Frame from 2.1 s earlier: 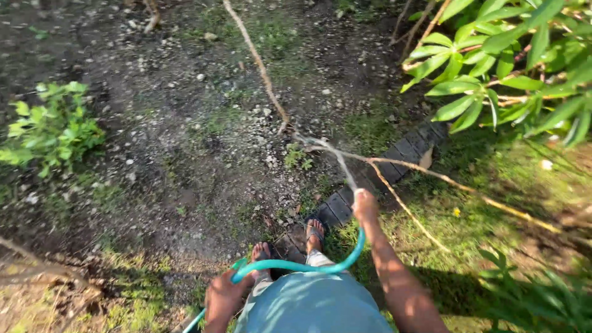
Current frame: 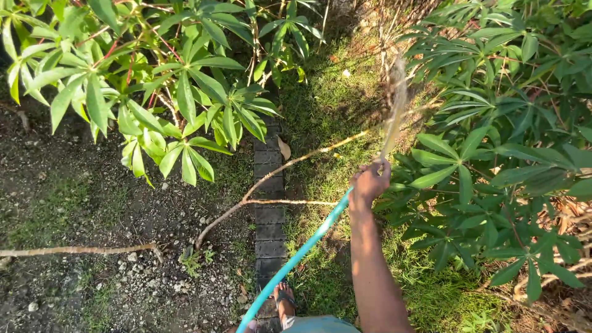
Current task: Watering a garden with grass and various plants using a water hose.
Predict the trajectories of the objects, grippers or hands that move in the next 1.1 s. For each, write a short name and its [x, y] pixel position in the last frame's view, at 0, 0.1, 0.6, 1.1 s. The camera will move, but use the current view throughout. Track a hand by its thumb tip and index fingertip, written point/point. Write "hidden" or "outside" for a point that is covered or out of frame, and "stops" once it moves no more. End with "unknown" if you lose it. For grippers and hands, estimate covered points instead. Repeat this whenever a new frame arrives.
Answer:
teal garden hose: [294, 260] [295, 263] [296, 323] outside
right hand: [377, 163]/[379, 155] [372, 163]/[376, 155] [356, 227]/[357, 222] [370, 329]/[371, 317]

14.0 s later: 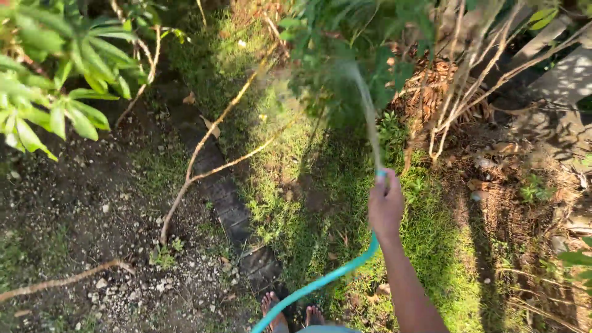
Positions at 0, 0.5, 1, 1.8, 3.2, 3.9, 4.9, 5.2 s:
teal garden hose: [324, 280] [357, 295] outside outside outside outside outside outside
right hand: [380, 178]/[378, 169] [410, 173]/[405, 162] [332, 236]/[327, 230] [284, 284]/[280, 276] [348, 301]/[345, 297] [400, 269]/[399, 262] [459, 298]/[460, 295] [466, 306]/[464, 303]

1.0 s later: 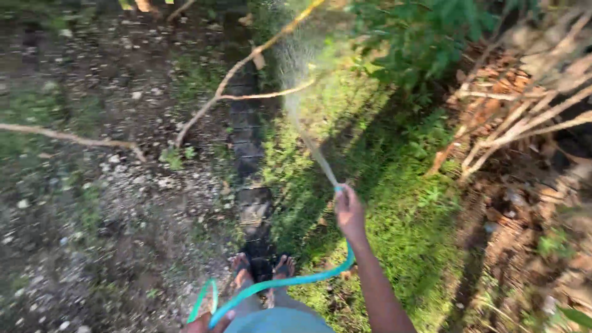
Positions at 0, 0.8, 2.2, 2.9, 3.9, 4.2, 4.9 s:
teal garden hose: [296, 280] [262, 276] [295, 304] [318, 303] [337, 318] [331, 319] [329, 321]
right hand: [338, 193]/[335, 187] [275, 217]/[274, 209] [326, 261]/[326, 257] [389, 254]/[391, 247] [434, 303]/[436, 302] [438, 311]/[437, 309] [447, 325]/[447, 320]

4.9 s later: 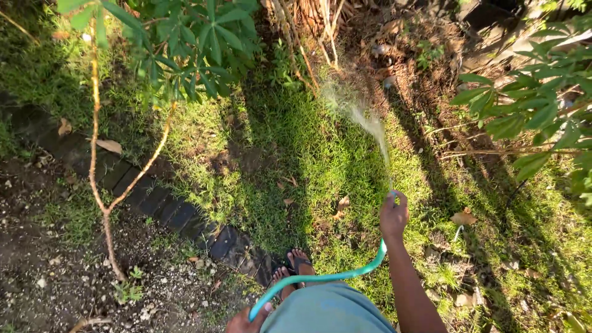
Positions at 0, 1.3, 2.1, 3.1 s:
teal garden hose: [328, 277] [342, 286] [319, 282] [249, 323]
left hand: [267, 308]/[259, 325] [275, 309]/[262, 328] [286, 310]/[275, 329] outside
right hand: [391, 195]/[389, 190] [411, 249]/[407, 244] [332, 241]/[330, 241] [222, 297]/[213, 290]

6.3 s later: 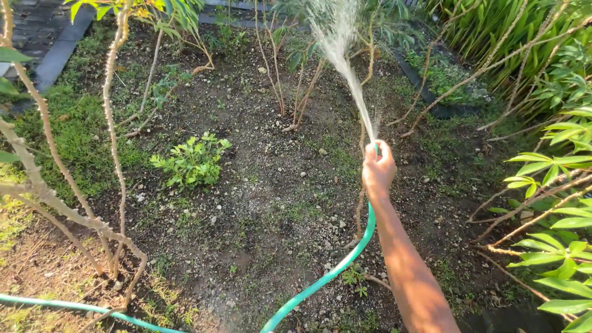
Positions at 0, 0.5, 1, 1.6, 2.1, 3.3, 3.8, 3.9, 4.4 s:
teal garden hose: [328, 277] [327, 309] [317, 330] outside outside outside outside outside outside
right hand: [369, 146]/[370, 143] [357, 193]/[358, 188] [338, 229]/[337, 223] [300, 268]/[296, 263] [291, 272]/[288, 264] [285, 283]/[281, 280] [256, 305]/[247, 309] [247, 310]/[242, 311] outside

